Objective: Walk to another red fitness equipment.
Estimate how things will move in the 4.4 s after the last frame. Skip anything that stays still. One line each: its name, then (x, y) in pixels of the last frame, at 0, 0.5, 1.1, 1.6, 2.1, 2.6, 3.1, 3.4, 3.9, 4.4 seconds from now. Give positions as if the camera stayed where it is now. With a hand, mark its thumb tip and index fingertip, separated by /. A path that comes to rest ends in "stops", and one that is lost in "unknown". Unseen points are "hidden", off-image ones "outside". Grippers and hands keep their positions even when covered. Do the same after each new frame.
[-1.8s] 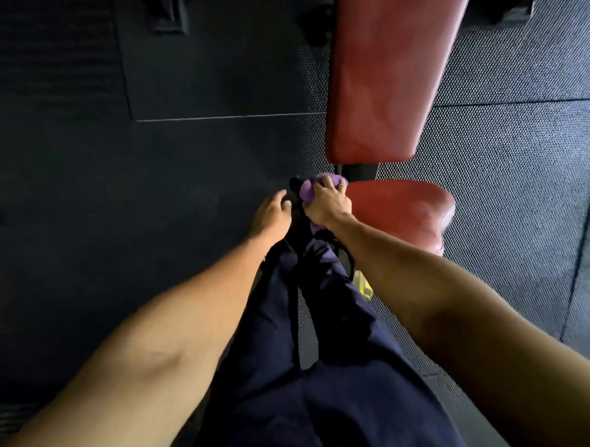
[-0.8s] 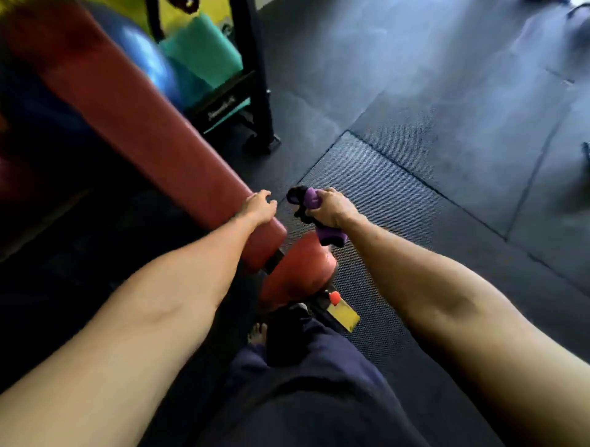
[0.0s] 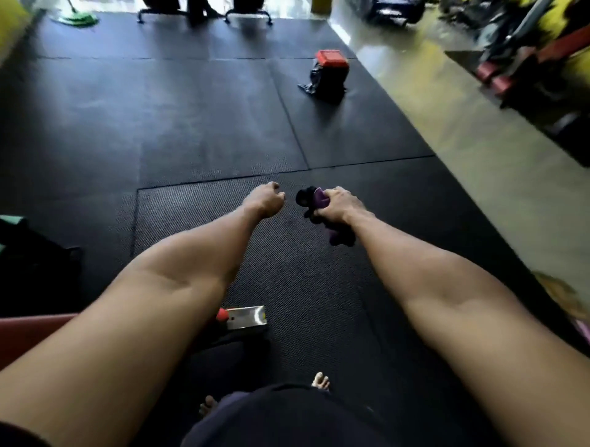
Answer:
purple towel with black trim: (324, 210) (460, 208) (540, 157) (573, 115) (561, 71) (546, 42) (556, 37) (557, 34) (554, 20) (548, 9)
left hand: (284, 193)/(276, 185) (430, 181)/(422, 173) (507, 130)/(503, 123) (545, 100)/(543, 94) (533, 46)/(527, 46) (523, 28)/(518, 29) (538, 25)/(533, 27) (533, 27)/(528, 28) (534, 13)/(529, 15) (536, 0)/(532, 1)
right hand: (311, 218)/(321, 202) (452, 208)/(463, 199) (533, 148)/(546, 147) (570, 107)/(581, 110) (562, 60)/(572, 56) (548, 34)/(552, 33) (559, 30)/(561, 29) (558, 28)/(560, 27) (555, 13)/(556, 14) (548, 4)/(548, 4)

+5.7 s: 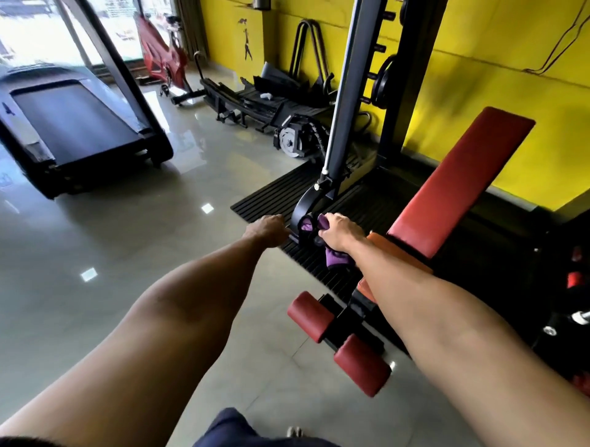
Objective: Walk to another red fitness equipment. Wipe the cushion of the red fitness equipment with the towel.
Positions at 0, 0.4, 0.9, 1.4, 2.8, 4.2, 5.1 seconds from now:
purple towel with black trim: (327, 237) (333, 186) (359, 167) (389, 155) (482, 122) (520, 121) (511, 114)
left hand: (289, 225)/(285, 221) (299, 166)/(300, 167) (333, 146)/(334, 148) (371, 136)/(373, 137) (482, 109)/(483, 109) (500, 107)/(499, 113) (499, 109)/(491, 115)
right hand: (323, 226)/(327, 221) (329, 177)/(334, 175) (358, 159)/(364, 161) (390, 146)/(396, 148) (488, 117)/(497, 117) (521, 114)/(527, 120) (497, 114)/(511, 115)

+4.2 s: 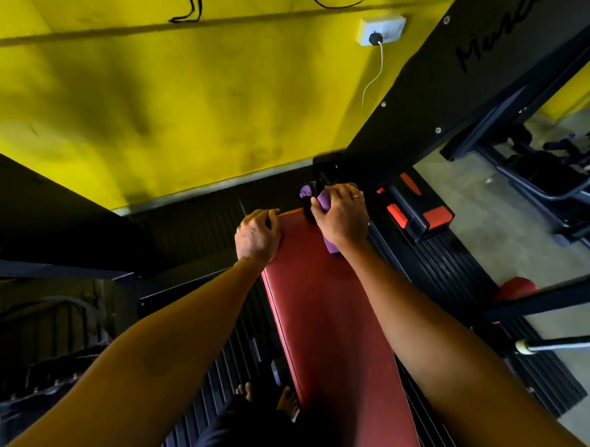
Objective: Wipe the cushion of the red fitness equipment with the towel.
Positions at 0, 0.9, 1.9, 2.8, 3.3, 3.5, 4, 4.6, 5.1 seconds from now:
purple towel with black trim: (324, 212) (305, 215) (346, 240) (352, 264) (360, 281) (344, 255) (347, 277) (322, 266) (316, 291)
left hand: (271, 210)/(276, 214) (271, 213)/(267, 227) (316, 208)/(309, 199) (313, 212)/(307, 199) (314, 214)/(308, 198) (311, 215)/(306, 199) (309, 215)/(310, 198) (297, 216)/(308, 200) (297, 216)/(307, 200)
right hand: (315, 200)/(329, 198) (286, 235)/(303, 213) (333, 229)/(366, 231) (338, 239)/(368, 242) (341, 270)/(372, 272) (315, 242)/(351, 240) (317, 256)/(351, 261) (286, 250)/(327, 257) (291, 276)/(331, 287)

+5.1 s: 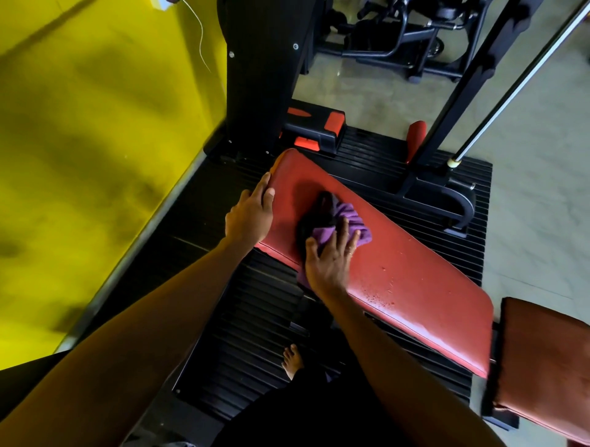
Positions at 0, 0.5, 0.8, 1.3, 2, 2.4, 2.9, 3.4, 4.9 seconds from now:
purple towel with black trim: (332, 232) (319, 253) (291, 226) (345, 222) (357, 214) (390, 243) (387, 245) (380, 222) (405, 269)
left hand: (271, 189)/(265, 171) (271, 189)/(263, 173) (268, 191)/(262, 175) (272, 193)/(264, 176) (306, 211)/(304, 185) (331, 219)/(338, 197) (355, 215)/(353, 195) (357, 214)/(353, 193) (359, 226)/(360, 204)
right hand: (308, 238)/(337, 221) (302, 284)/(323, 246) (266, 259)/(285, 222) (325, 219)/(347, 205) (335, 213)/(358, 198) (372, 249)/(394, 231) (376, 256)/(394, 233) (364, 208)/(371, 208) (388, 268)/(410, 260)

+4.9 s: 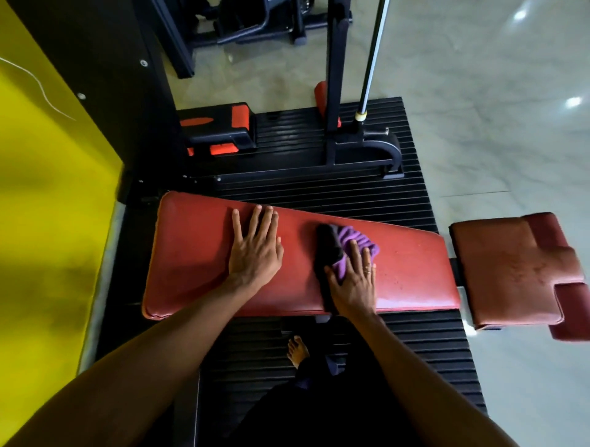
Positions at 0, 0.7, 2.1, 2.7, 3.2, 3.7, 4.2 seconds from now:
purple towel with black trim: (344, 255) (358, 258) (350, 309) (395, 303) (384, 292) (379, 274) (375, 251)
left hand: (279, 239)/(272, 213) (282, 249)/(281, 223) (312, 250)/(315, 224) (313, 251)/(315, 225) (326, 248)/(321, 222) (335, 249)/(328, 222) (341, 250)/(336, 224)
right hand: (327, 264)/(346, 242) (336, 263)/(362, 249) (328, 284)/(360, 301) (378, 277)/(400, 279) (367, 288)/(391, 276) (361, 287)/(381, 266) (357, 261)/(374, 239)

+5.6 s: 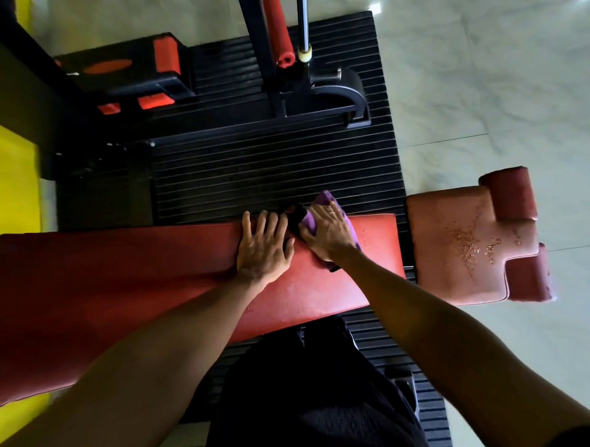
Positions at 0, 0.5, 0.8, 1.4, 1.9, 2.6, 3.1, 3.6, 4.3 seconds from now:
purple towel with black trim: (324, 226) (330, 230) (348, 233) (371, 260) (384, 282) (393, 283) (393, 286) (396, 259) (393, 232)
left hand: (291, 238)/(279, 217) (290, 240)/(278, 218) (289, 239)/(279, 217) (309, 241)/(302, 214) (327, 243)/(328, 216) (357, 238)/(359, 216) (362, 235)/(362, 213) (359, 236)/(359, 214) (360, 234)/(357, 215)
right hand: (306, 221)/(312, 220) (294, 223)/(302, 217) (319, 216)/(336, 210) (345, 242)/(369, 235) (363, 271)/(388, 268) (377, 267)/(398, 270) (379, 274)/(398, 276) (372, 240)/(390, 235) (372, 215)/(381, 208)

